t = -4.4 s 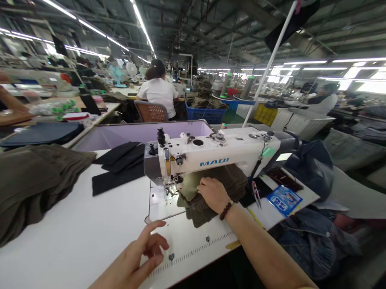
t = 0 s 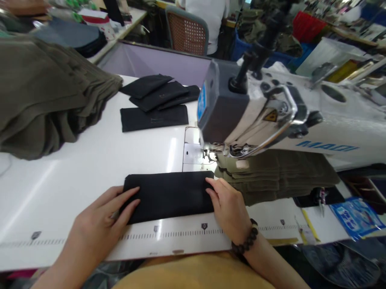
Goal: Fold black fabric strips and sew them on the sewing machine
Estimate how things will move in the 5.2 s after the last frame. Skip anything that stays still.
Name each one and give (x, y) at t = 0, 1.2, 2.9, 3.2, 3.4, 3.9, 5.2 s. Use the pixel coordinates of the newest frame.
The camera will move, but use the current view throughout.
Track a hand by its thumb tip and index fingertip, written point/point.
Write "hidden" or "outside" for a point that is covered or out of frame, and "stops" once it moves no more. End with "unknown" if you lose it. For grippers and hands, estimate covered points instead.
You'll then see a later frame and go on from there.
olive and black fabric piece: (169, 195) (185, 188) (171, 180) (171, 180) (171, 180) (171, 181) (186, 152)
right hand: (211, 188)/(205, 181) (197, 192)/(206, 188) unknown

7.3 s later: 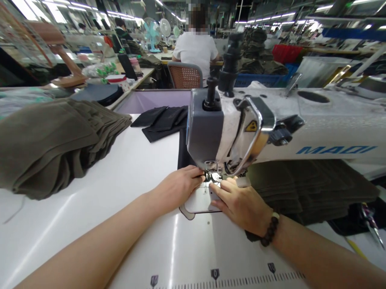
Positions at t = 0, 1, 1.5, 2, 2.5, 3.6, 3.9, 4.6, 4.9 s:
olive and black fabric piece: (184, 157) (165, 193) (167, 199) (165, 198) (167, 174) (177, 183) (185, 187) (191, 172) (191, 172)
left hand: (203, 184)/(205, 184) (211, 199)/(205, 199) (213, 217)/(208, 217) (212, 225)/(215, 211) unknown
right hand: (213, 201)/(211, 190) (216, 197)/(210, 190) (216, 215)/(216, 211) (214, 215)/(215, 210) (213, 202)/(210, 188) (213, 204)/(212, 194) (215, 207)/(211, 198) (214, 203)/(209, 191) (213, 201)/(209, 190)

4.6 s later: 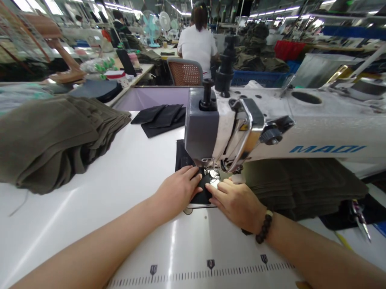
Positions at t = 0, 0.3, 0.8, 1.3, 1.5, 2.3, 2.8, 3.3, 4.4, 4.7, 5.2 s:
olive and black fabric piece: (190, 169) (189, 168) (189, 166) (185, 161) (182, 156) (181, 151) (181, 151) (169, 200) (165, 164) (160, 164) (157, 151)
left hand: (202, 187)/(201, 178) (202, 185)/(202, 179) (202, 183)/(200, 180) (201, 192)/(203, 192) (200, 186)/(202, 186) (200, 179)/(199, 182) (200, 179)/(202, 179) (196, 218)/(208, 213) (196, 179)/(202, 176) (197, 181)/(202, 176) (177, 168)/(181, 166)
right hand: (211, 199)/(206, 188) (210, 197)/(206, 187) (211, 195)/(206, 184) (211, 197)/(208, 189) (210, 194)/(207, 185) (210, 194)/(207, 185) (210, 195)/(208, 185) (211, 214)/(213, 210) (211, 195)/(209, 190) stops

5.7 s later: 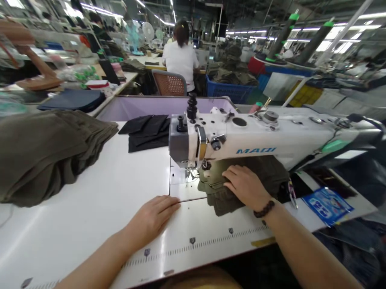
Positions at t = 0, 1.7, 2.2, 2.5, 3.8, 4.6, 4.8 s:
olive and black fabric piece: (241, 175) (241, 175) (240, 174) (240, 174) (216, 235) (168, 217) (169, 209)
pink thread snips: (293, 193) (296, 182) (300, 183) stops
left hand: (171, 213)/(180, 205) (176, 210)/(185, 203) (179, 241)/(193, 231) (171, 247)/(186, 236) (175, 245)/(191, 247) (138, 227)/(137, 229) (137, 226)/(140, 221)
right hand: (227, 182)/(224, 178) (305, 188)/(296, 182) (228, 175)/(227, 176) (228, 177)/(228, 176) outside/(218, 285) (204, 210)/(204, 216) (203, 213)/(206, 190)

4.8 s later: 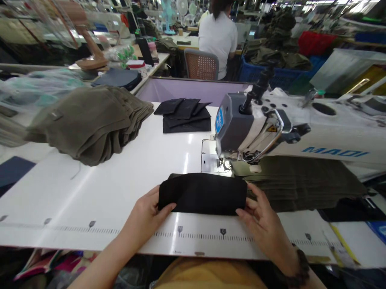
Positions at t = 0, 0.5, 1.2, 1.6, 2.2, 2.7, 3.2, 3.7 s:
olive and black fabric piece: (203, 193) (204, 198) (195, 198) (193, 198) (193, 199) stops
left hand: (173, 202)/(175, 197) (171, 196)/(173, 189) (165, 200)/(168, 186) (161, 201)/(165, 185) (165, 199)/(168, 186) (162, 195)/(167, 188) (163, 193)/(166, 188) (190, 197)/(190, 192)
right hand: (240, 207)/(243, 183) (235, 206)/(232, 202) (232, 201)/(226, 197) (232, 199)/(225, 194) (232, 199)/(225, 192) (229, 201)/(225, 194) (228, 198)/(224, 193) (210, 198)/(198, 195)

